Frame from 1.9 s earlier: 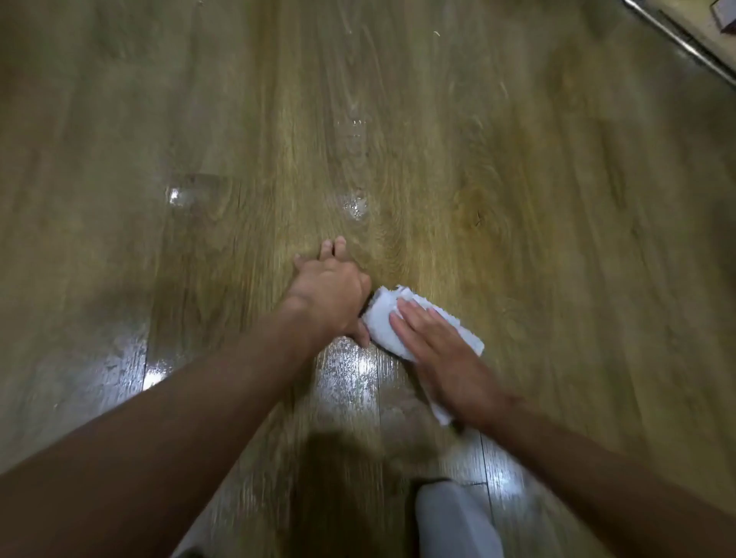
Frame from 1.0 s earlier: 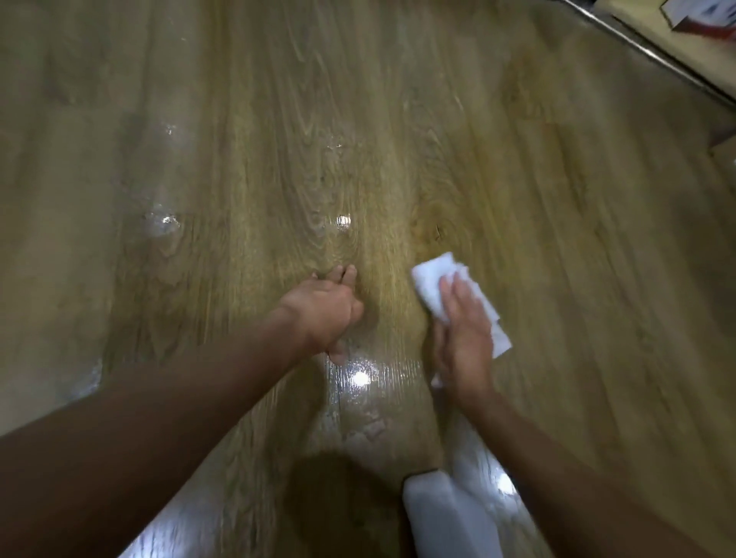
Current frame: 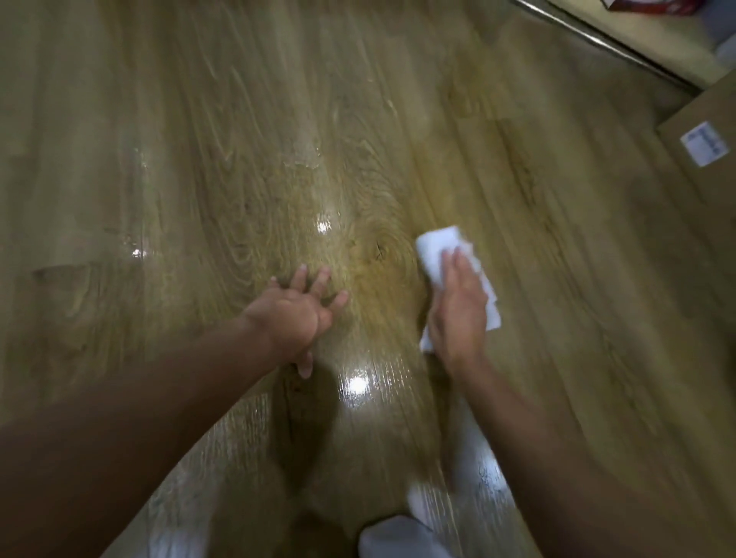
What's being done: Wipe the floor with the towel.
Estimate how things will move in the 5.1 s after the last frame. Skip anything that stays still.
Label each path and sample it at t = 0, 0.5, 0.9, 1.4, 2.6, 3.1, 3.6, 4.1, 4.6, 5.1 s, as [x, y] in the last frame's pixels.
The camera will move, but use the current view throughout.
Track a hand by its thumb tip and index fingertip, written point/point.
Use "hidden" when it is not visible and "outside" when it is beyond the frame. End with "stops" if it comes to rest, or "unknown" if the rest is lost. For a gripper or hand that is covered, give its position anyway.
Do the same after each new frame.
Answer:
white towel: [455, 281] [366, 259] [306, 229] [245, 231] outside outside outside outside outside outside
left hand: [309, 368]/[346, 282] [311, 327]/[314, 289] [205, 364]/[209, 288] [114, 368]/[120, 303] outside outside outside outside outside outside
right hand: [442, 285]/[451, 250] [359, 276]/[354, 234] [297, 242]/[293, 194] [231, 243]/[225, 199] outside outside outside outside outside outside

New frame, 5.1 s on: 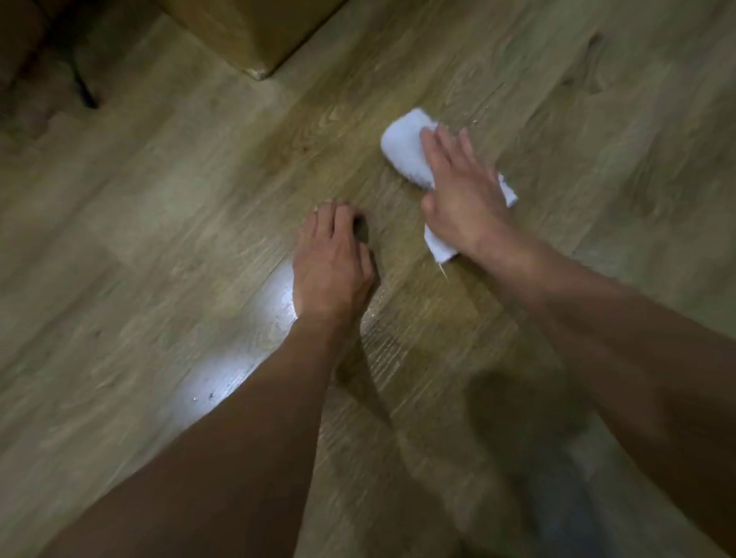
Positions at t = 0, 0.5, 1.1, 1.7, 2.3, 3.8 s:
white towel: [443, 173] [419, 145] [401, 103] [384, 153] [459, 175] [602, 262]
left hand: [355, 243]/[356, 223] [362, 244]/[357, 218] [368, 232]/[360, 192] [369, 230]/[360, 191] [372, 230]/[360, 195] [488, 212]/[487, 174]
right hand: [433, 191]/[430, 128] [408, 151]/[399, 102] [393, 114]/[379, 62] [395, 164]/[354, 123] [469, 187]/[430, 149] [606, 271]/[583, 227]

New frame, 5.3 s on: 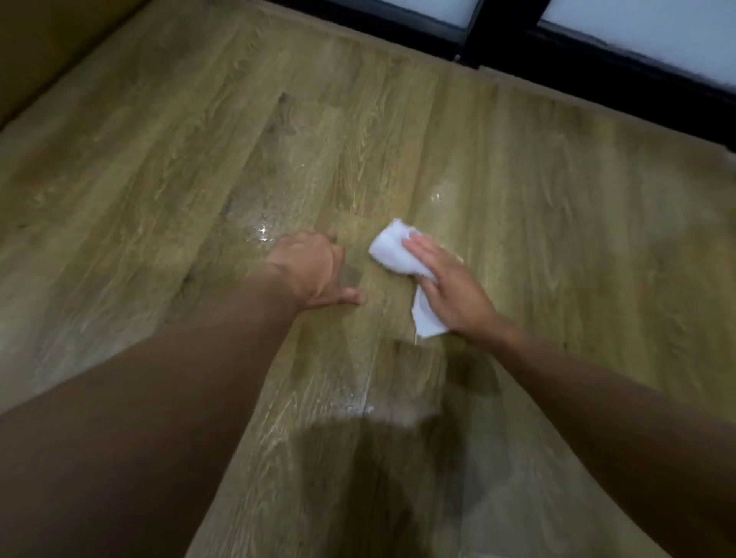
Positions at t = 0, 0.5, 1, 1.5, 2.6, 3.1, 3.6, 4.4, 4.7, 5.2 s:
white towel: [417, 268] [445, 290] [450, 312] [488, 297] [635, 313] [656, 323] [667, 325] [700, 355] [715, 354] [718, 358]
left hand: [368, 299]/[330, 250] [363, 306]/[328, 260] [358, 302]/[335, 256] [350, 306]/[349, 264] [559, 372]/[552, 272] [583, 375]/[575, 292] [595, 380]/[571, 303] [596, 352]/[632, 310] [613, 357]/[634, 320] [676, 368]/[679, 348]
right hand: [425, 273]/[413, 244] [452, 294]/[432, 263] [460, 316]/[439, 281] [496, 306]/[485, 273] [627, 303]/[633, 269] [650, 318]/[658, 283] [662, 321]/[667, 284] [716, 373]/[705, 335] [701, 358]/[708, 317] [677, 379]/[709, 321]

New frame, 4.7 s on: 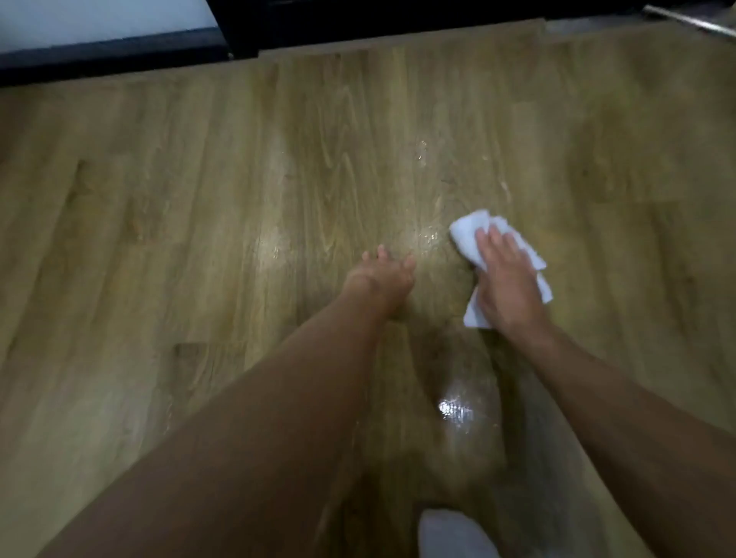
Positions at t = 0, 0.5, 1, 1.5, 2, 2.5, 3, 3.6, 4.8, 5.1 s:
white towel: [498, 263] [500, 267] [525, 257] [559, 270] [585, 283] [613, 268] [622, 222] [600, 212] [479, 204] [423, 192]
left hand: [382, 300]/[410, 257] [443, 292]/[459, 269] [457, 285]/[484, 248] [461, 273]/[505, 245] [470, 309]/[512, 254] [489, 303]/[533, 234] [494, 300]/[532, 232] [507, 292]/[541, 230] [395, 237]/[395, 212] [372, 271]/[378, 210]
right hand: [487, 272]/[484, 229] [470, 299]/[479, 234] [514, 272]/[507, 222] [552, 281]/[545, 241] [560, 274]/[576, 240] [603, 270]/[607, 236] [603, 217]/[621, 188] [582, 209]/[594, 180] [479, 207]/[467, 185] [405, 192]/[408, 161]

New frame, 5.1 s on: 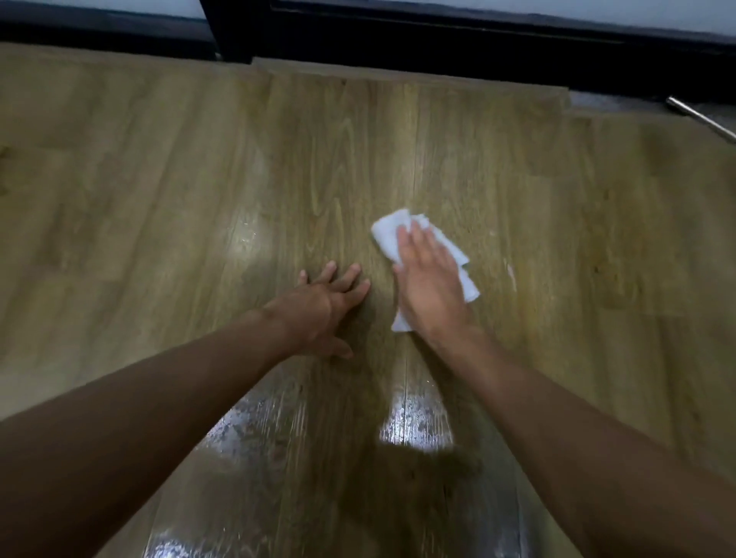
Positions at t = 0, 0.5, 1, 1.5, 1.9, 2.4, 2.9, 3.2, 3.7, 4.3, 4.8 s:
white towel: [422, 262] [407, 246] [369, 248] [345, 255] [290, 272] [210, 269] [135, 292] [193, 262] [126, 270] [89, 240] [35, 269]
left hand: [351, 351]/[368, 275] [329, 352]/[342, 270] [259, 365]/[273, 260] [233, 356]/[246, 262] [218, 338]/[244, 261] [162, 345]/[171, 263] [87, 395]/[102, 301] [69, 392]/[95, 304] [34, 382]/[28, 295] outside outside
right hand: [402, 259]/[410, 222] [392, 240]/[404, 202] [355, 256]/[352, 209] [339, 264]/[325, 222] [296, 279]/[279, 244] [194, 275]/[191, 237] [134, 300]/[94, 255] [186, 262]/[171, 224] [129, 275]/[93, 243] [90, 246]/[49, 215] [49, 271]/outside

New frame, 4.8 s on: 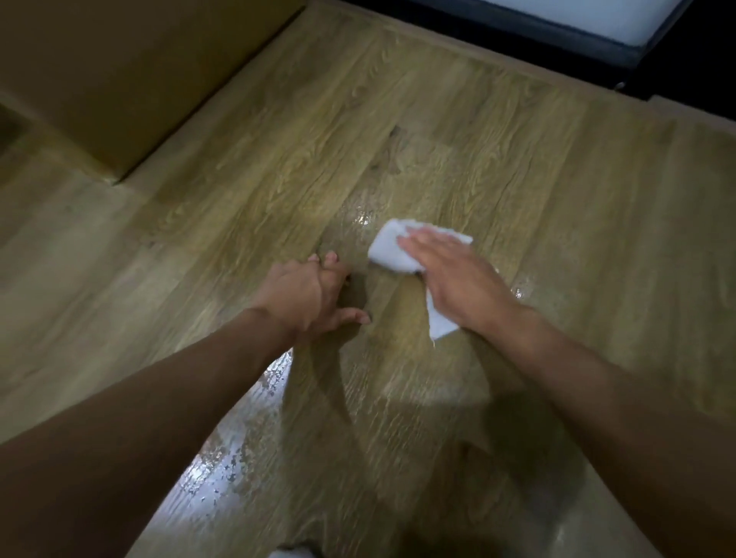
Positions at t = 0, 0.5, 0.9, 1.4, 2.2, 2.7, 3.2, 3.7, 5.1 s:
white towel: [425, 262] [376, 242] [314, 213] [266, 180] [321, 113] [381, 133] [469, 186] [528, 200] [623, 325]
left hand: [371, 315]/[347, 268] [295, 247]/[299, 236] [262, 205]/[259, 177] [234, 198]/[226, 176] [283, 205]/[280, 186] [294, 202]/[290, 179] [397, 216]/[394, 212] [444, 283]/[423, 234] [557, 302]/[559, 281]
right hand: [436, 268]/[405, 231] [376, 244]/[356, 210] [307, 222]/[288, 185] [257, 196]/[242, 156] [320, 117]/[304, 84] [380, 141]/[367, 107] [472, 197]/[454, 164] [532, 207]/[515, 177] [603, 336]/[624, 294]

